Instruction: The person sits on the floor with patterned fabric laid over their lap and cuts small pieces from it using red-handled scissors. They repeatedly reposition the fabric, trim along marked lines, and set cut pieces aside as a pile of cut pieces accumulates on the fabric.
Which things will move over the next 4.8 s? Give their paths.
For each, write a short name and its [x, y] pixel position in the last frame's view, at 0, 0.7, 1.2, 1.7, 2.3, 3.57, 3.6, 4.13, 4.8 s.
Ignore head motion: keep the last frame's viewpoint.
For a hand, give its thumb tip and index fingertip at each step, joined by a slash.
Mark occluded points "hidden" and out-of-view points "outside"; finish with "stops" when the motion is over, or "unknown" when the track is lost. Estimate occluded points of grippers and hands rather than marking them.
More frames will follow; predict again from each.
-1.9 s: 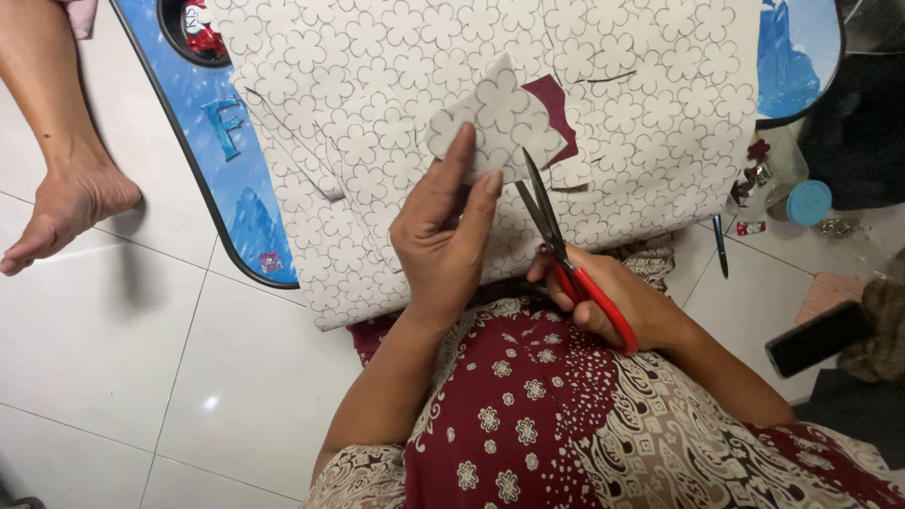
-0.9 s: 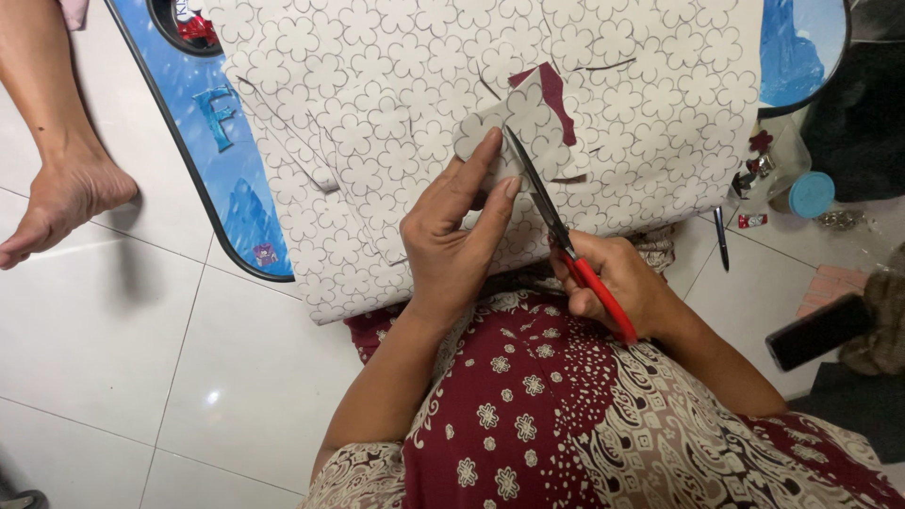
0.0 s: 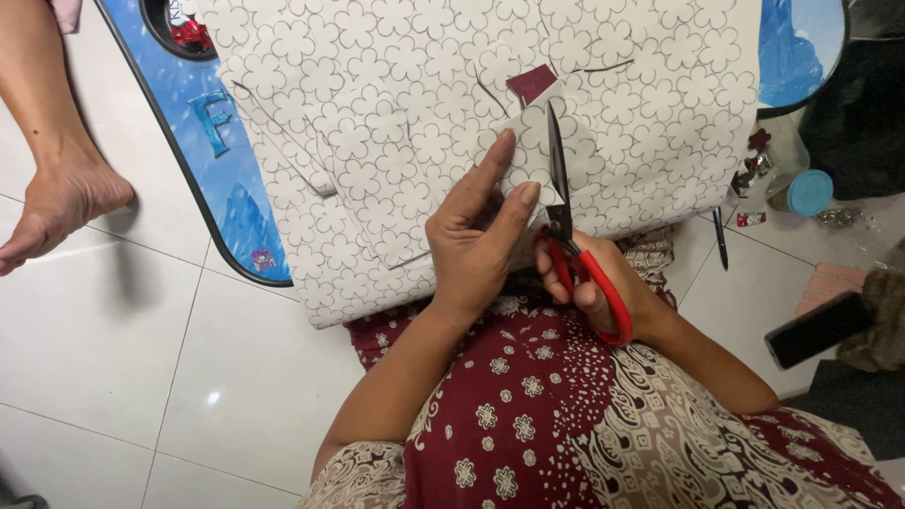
red-handled scissors: [566, 235] [562, 237] [574, 234] [573, 234] [583, 238] [570, 233] [566, 234] [540, 249] [530, 272]
small flower-patterned fabric piece: [537, 158] [528, 159] [562, 183] [559, 181] [566, 187] hidden hidden hidden hidden
flower-patterned fabric strip: [368, 158] [368, 158] [368, 158] [368, 158] [368, 158] [376, 156] [376, 160] [375, 155] [387, 108]
left hand: [529, 194]/[506, 142] [505, 182]/[487, 142] [540, 209]/[531, 164] [541, 209]/[530, 167] [542, 216]/[546, 187] [421, 179]/[369, 137] [412, 185]/[344, 140] [411, 183]/[309, 113] [397, 141]/[370, 102]
right hand: [597, 294]/[546, 270] [582, 298]/[567, 281] [608, 298]/[553, 265] [605, 293]/[562, 271] [608, 290]/[551, 260] [587, 288]/[575, 276] [582, 291]/[572, 278] [551, 304]/[553, 288] [556, 322]/[537, 297]

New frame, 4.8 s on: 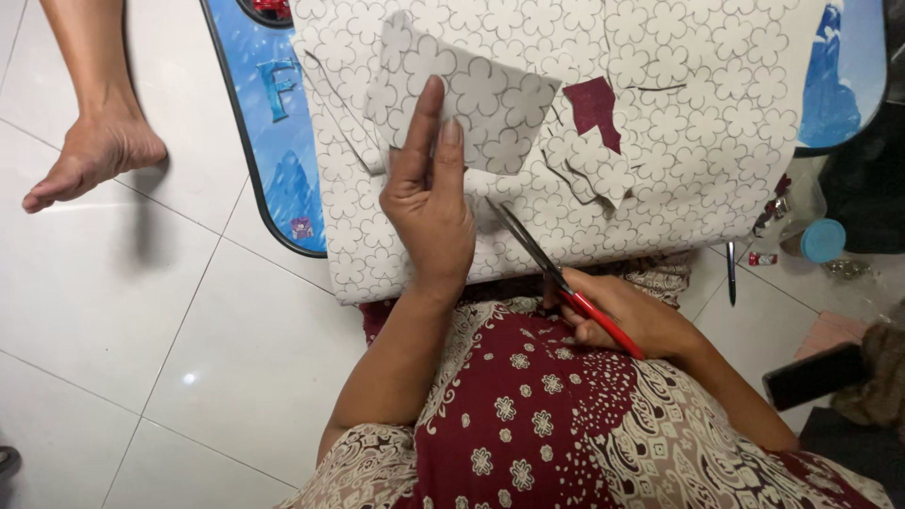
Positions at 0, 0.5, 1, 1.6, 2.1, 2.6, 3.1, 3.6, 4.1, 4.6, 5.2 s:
red-handled scissors: [557, 280] [623, 224] [593, 244] [596, 243] [593, 240] [593, 239] [595, 239] [619, 230] [617, 232] [615, 233] [580, 254]
flower-patterned fabric strip: [464, 102] [547, 141] [547, 140] [550, 145] [551, 139] [550, 140] [546, 139] [573, 168] [572, 171] [565, 171] [466, 123]
left hand: [455, 137]/[436, 96] [550, 190]/[542, 150] [563, 186]/[546, 147] [565, 194]/[548, 149] [567, 192]/[547, 147] [561, 194]/[545, 152] [540, 185]/[517, 142] [561, 209]/[547, 170] [558, 211]/[545, 172] [556, 210]/[541, 171] [467, 166]/[430, 123]
right hand: [582, 329]/[558, 307] [635, 280]/[577, 236] [615, 305]/[560, 253] [610, 304]/[574, 275] [601, 301]/[575, 277] [598, 296]/[583, 283] [602, 295]/[583, 287] [637, 286]/[579, 259] [637, 291]/[587, 266] [624, 291]/[590, 277] [600, 307]/[564, 289]

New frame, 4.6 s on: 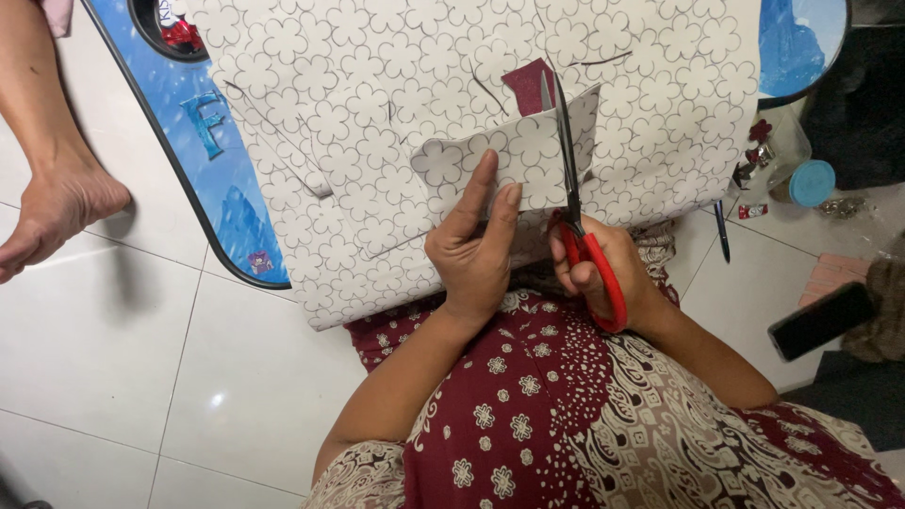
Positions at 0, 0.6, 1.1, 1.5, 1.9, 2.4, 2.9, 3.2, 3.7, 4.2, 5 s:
red-handled scissors: [575, 212] [543, 239] [537, 245] [541, 235] [549, 233] [550, 231] [550, 229] [553, 223] [552, 224] [564, 222] [578, 220]
flower-patterned fabric strip: [509, 158] [396, 124] [403, 114] [476, 125] [492, 135] [494, 136] [494, 136] [499, 131] [491, 132] [520, 166] [536, 173]
left hand: [513, 197]/[491, 159] [412, 166]/[365, 127] [434, 164]/[382, 134] [494, 177]/[449, 139] [507, 185]/[467, 139] [509, 186]/[467, 144] [510, 184]/[468, 141] [512, 185]/[472, 141] [503, 180]/[469, 138] [496, 183]/[477, 140] [520, 197]/[504, 156]
right hand: [587, 274]/[561, 259] [564, 294]/[535, 275] [558, 306]/[535, 278] [566, 297]/[520, 258] [577, 296]/[517, 247] [580, 296]/[538, 267] [570, 292]/[542, 267] [571, 291]/[547, 270] [566, 285]/[553, 272] [594, 287]/[537, 253] [599, 281]/[552, 259]

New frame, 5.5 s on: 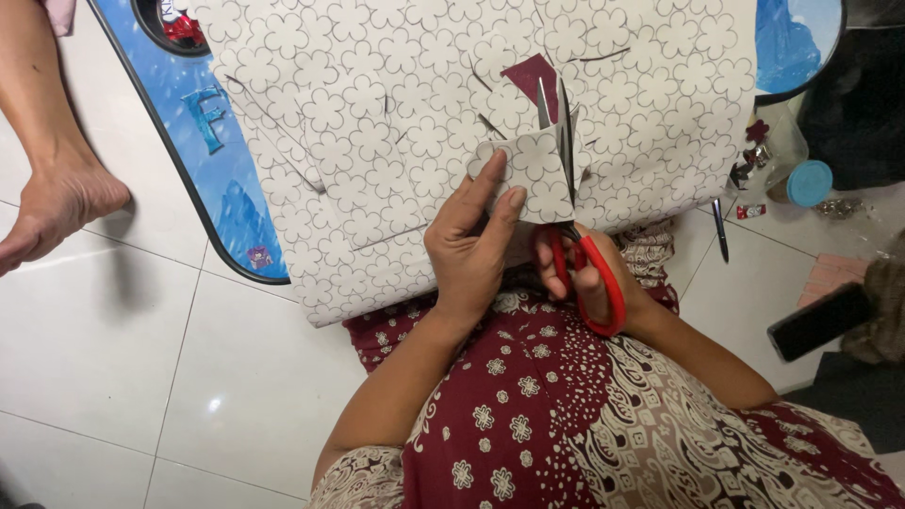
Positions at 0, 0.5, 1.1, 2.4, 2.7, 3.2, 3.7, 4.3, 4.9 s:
red-handled scissors: [571, 219] [571, 222] [527, 234] [540, 238] [541, 235] [547, 238] stops
flower-patterned fabric strip: [526, 174] [531, 177] [397, 132] [493, 140] [493, 141] [522, 159] [522, 156] [514, 163] [512, 165]
left hand: [517, 198]/[499, 156] [513, 203]/[503, 164] [400, 169]/[355, 133] [494, 182]/[465, 123] [491, 181]/[464, 128] [513, 193]/[500, 146] [529, 202]/[490, 150] [507, 193]/[483, 148] [501, 188]/[483, 148]
right hand: [598, 278]/[543, 258] [601, 277]/[542, 256] [555, 290]/[525, 273] [572, 300]/[546, 281] [571, 301]/[548, 281] [584, 299]/[521, 260] [590, 296]/[528, 267] [584, 305]/[553, 276] [575, 300]/[556, 277]

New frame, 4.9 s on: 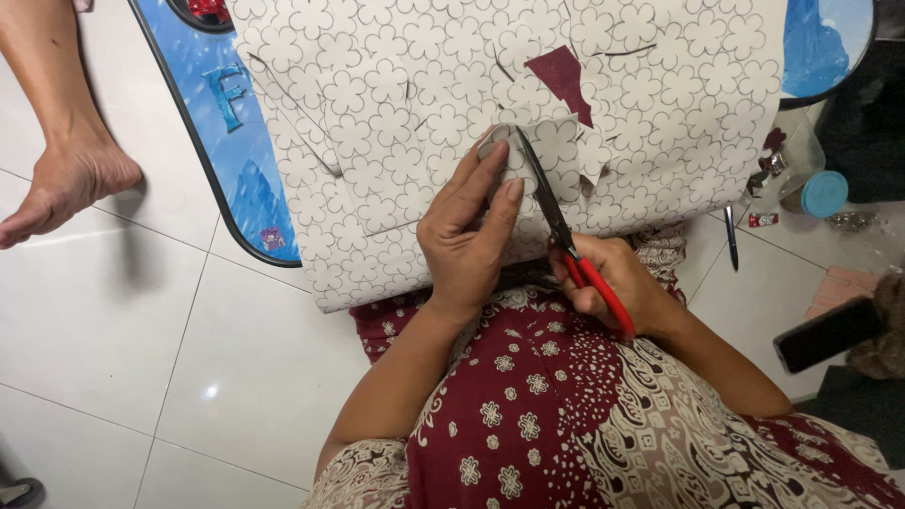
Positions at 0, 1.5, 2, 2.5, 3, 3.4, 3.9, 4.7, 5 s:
red-handled scissors: [563, 238] [578, 226] [561, 217] [559, 213] [597, 218] [562, 249] [563, 267] [559, 237] [558, 235]
flower-patterned fabric strip: [532, 164] [558, 179] [529, 173] [524, 180] [505, 124] [485, 118] [485, 118] hidden hidden
flower-patterned fabric rectangle: [387, 157] [387, 157] [387, 157] [387, 157] [387, 157] [378, 149] [344, 118] [486, 145] [486, 145]
left hand: [519, 187]/[503, 146] [553, 215]/[543, 174] [522, 200]/[505, 157] [515, 200]/[508, 160] [511, 167]/[495, 117] [395, 166]/[328, 124] [333, 145]/[302, 99] [519, 189]/[468, 137] [522, 192]/[474, 138]
right hand: [588, 303]/[567, 280] [605, 287]/[551, 265] [583, 272]/[561, 264] [591, 265]/[555, 258] [623, 284]/[569, 265] [569, 285]/[584, 295] [596, 323]/[565, 298] [577, 303]/[535, 247] [584, 298]/[533, 255]

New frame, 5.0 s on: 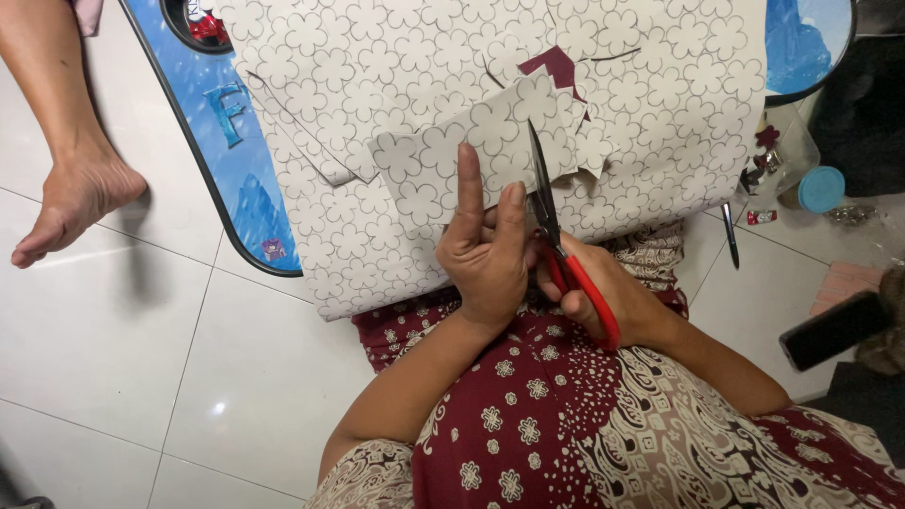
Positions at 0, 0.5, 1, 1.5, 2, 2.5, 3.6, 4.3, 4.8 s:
red-handled scissors: [554, 240] [556, 243] [556, 238] [557, 235] [556, 234] [577, 222] [574, 214] [543, 241] [554, 236]
flower-patterned fabric rectangle: [475, 156] [475, 158] [474, 155] [484, 148] [479, 146] [510, 169] [491, 174] [452, 127] [487, 138]
left hand: [517, 200]/[468, 149] [516, 203]/[468, 153] [515, 197]/[466, 150] [516, 194]/[469, 146] [503, 196]/[456, 151] [528, 210]/[505, 165] [526, 209]/[503, 167] [460, 169]/[421, 130] [507, 185]/[483, 143]
right hand: [580, 301]/[531, 261] [590, 306]/[538, 273] [579, 304]/[552, 282] [575, 303]/[556, 283] [573, 297]/[560, 285] [603, 280]/[550, 255] [586, 265]/[560, 265] [570, 298]/[528, 272] [573, 296]/[535, 260]

